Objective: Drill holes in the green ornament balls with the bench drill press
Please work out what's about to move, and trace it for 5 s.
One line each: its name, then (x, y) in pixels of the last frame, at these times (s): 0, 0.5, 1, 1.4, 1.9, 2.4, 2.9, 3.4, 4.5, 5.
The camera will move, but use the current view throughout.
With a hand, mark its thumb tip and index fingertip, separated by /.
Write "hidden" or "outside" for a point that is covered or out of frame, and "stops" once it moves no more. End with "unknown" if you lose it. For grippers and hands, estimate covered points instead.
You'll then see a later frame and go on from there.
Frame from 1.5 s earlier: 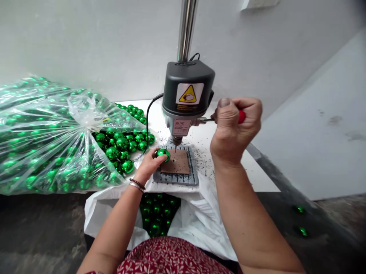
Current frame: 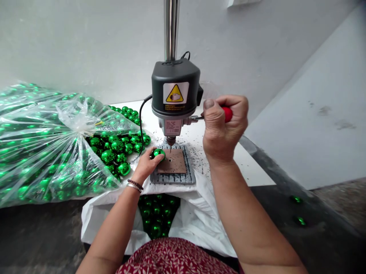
drill press lever with red knob: (218, 116) (217, 116) (218, 110) (216, 103) (218, 103) (217, 122) (214, 134) (206, 139) (209, 115) (216, 115)
green ornament ball: (158, 155) (166, 157) (168, 155) (167, 153) (169, 156) (171, 158) (171, 158) (170, 158) hidden hidden
green ornament ball: (124, 169) (124, 169) (124, 169) (124, 169) (124, 169) (124, 169) (124, 169) (124, 169) (126, 170) (153, 161)
left hand: (163, 156)/(159, 150) (170, 162)/(166, 149) (171, 158)/(170, 151) (171, 155)/(169, 150) unknown
right hand: (210, 101)/(211, 108) (209, 102)/(210, 109) (211, 92)/(209, 103) (209, 83)/(208, 94) (206, 83)/(209, 95) (208, 110)/(209, 121) (204, 126)/(209, 133) (209, 140)/(206, 147) (214, 93)/(214, 108) (213, 95)/(213, 111)

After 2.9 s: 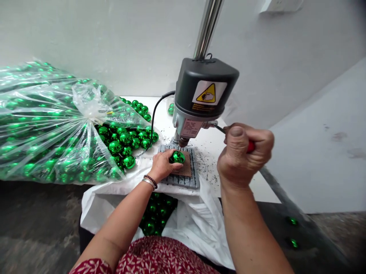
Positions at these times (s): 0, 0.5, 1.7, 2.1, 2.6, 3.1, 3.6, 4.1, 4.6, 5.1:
drill press lever with red knob: (240, 141) (230, 145) (240, 120) (249, 121) (253, 121) (249, 99) (244, 91) (251, 99) (235, 133) (224, 146)
green ornament ball: (129, 162) (129, 162) (130, 163) (161, 159) (172, 157) (174, 155) (174, 155) (178, 158) stops
left hand: (181, 165)/(178, 152) (181, 165)/(179, 153) (130, 168)/(130, 157) (164, 163)/(162, 150) (174, 162)/(171, 150) (176, 159)/(173, 149) (175, 159)/(172, 148) (182, 165)/(180, 150) (181, 165)/(180, 155) (181, 165)/(180, 153)
right hand: (232, 131)/(233, 139) (236, 147)/(227, 153) (255, 97)/(246, 113) (253, 99)/(244, 117) (255, 100)/(243, 115) (242, 71)/(249, 92) (236, 62)/(246, 80) (247, 70)/(250, 93) (254, 118)/(241, 136) (239, 143)/(225, 152)

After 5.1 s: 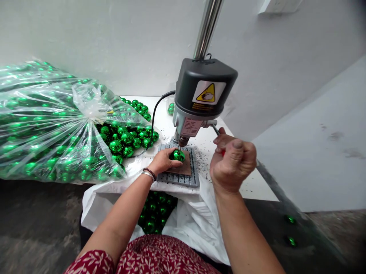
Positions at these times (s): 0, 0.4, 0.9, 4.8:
drill press lever with red knob: (224, 145) (241, 106) (242, 109) (249, 125)
green ornament ball: hidden hidden (144, 137) (178, 155)
left hand: (182, 164)/(181, 152) (178, 170)/(178, 157) (147, 144)/(149, 136) (181, 161)/(179, 150)
right hand: (238, 141)/(225, 150) (261, 78)/(251, 103) (261, 80)/(250, 100) (245, 111)/(234, 123)

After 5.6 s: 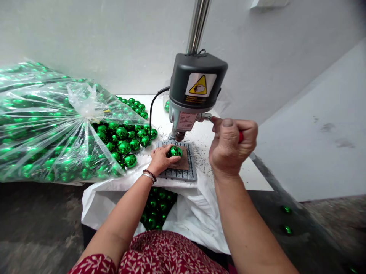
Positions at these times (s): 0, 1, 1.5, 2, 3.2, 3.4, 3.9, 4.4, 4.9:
drill press lever with red knob: (231, 131) (232, 103) (230, 101) (237, 102) (243, 107) (245, 107) (247, 106) (239, 124) (226, 135)
green ornament ball: (176, 153) (172, 152) (157, 159) hidden hidden hidden hidden hidden hidden
green ornament ball: (130, 161) (130, 161) (130, 161) (130, 160) (165, 153) (168, 151) (174, 152) stops
left hand: (179, 157)/(176, 147) (177, 158)/(175, 149) (152, 153)/(160, 157) (131, 154)/(128, 145) (170, 154)/(167, 147) (174, 152)/(170, 146) (178, 158)/(174, 145) (180, 159)/(175, 145) (179, 159)/(177, 147)
right hand: (228, 122)/(223, 130) (248, 77)/(235, 102) (243, 70)/(238, 91) (237, 78)/(233, 98) (242, 84)/(234, 103) (245, 85)/(233, 101) (250, 84)/(236, 102) (235, 110)/(230, 122) (226, 129)/(223, 134)

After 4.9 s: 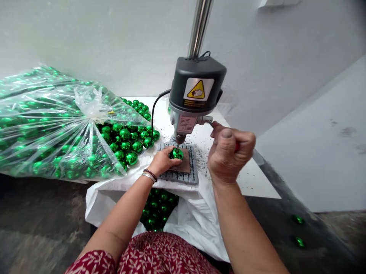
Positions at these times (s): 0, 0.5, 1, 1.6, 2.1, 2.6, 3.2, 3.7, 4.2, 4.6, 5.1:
drill press lever with red knob: (225, 139) (220, 139) (231, 105) (232, 108) (234, 110) (236, 112) (245, 105) (245, 103) (236, 122) (235, 128) (220, 138)
green ornament ball: (177, 155) (177, 155) (164, 177) hidden hidden hidden hidden hidden hidden hidden hidden
green ornament ball: (132, 158) (132, 158) (132, 158) (146, 157) (165, 154) (171, 154) (171, 154) (175, 153) (177, 155) stops
left hand: (181, 162)/(179, 149) (181, 162)/(178, 152) (161, 169)/(160, 159) (147, 163)/(146, 151) (163, 149)/(164, 152) (174, 153)/(172, 145) (174, 154)/(172, 147) (178, 159)/(177, 146) (181, 161)/(179, 147) stops
right hand: (224, 133)/(222, 137) (230, 130)/(224, 139) (242, 74)/(240, 98) unknown

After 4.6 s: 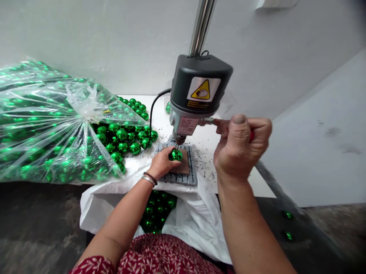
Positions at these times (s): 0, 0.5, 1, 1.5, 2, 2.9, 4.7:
drill press lever with red knob: (239, 131) (224, 142) (238, 107) (236, 103) (238, 104) (245, 102) hidden
green ornament ball: (135, 148) (135, 148) (135, 148) (134, 145) (146, 146) (164, 151) (171, 151)
left hand: (180, 163)/(177, 148) (180, 163)/(176, 148) (178, 164)/(175, 153) (138, 151)/(140, 143) (149, 151)/(146, 142) (159, 146)/(168, 151) (176, 153)/(174, 149)
right hand: (239, 117)/(234, 133) (237, 136)/(229, 145) (250, 83)/(238, 108) (255, 73)/(242, 96) (257, 74)/(243, 103) (257, 69)/(243, 97) unknown

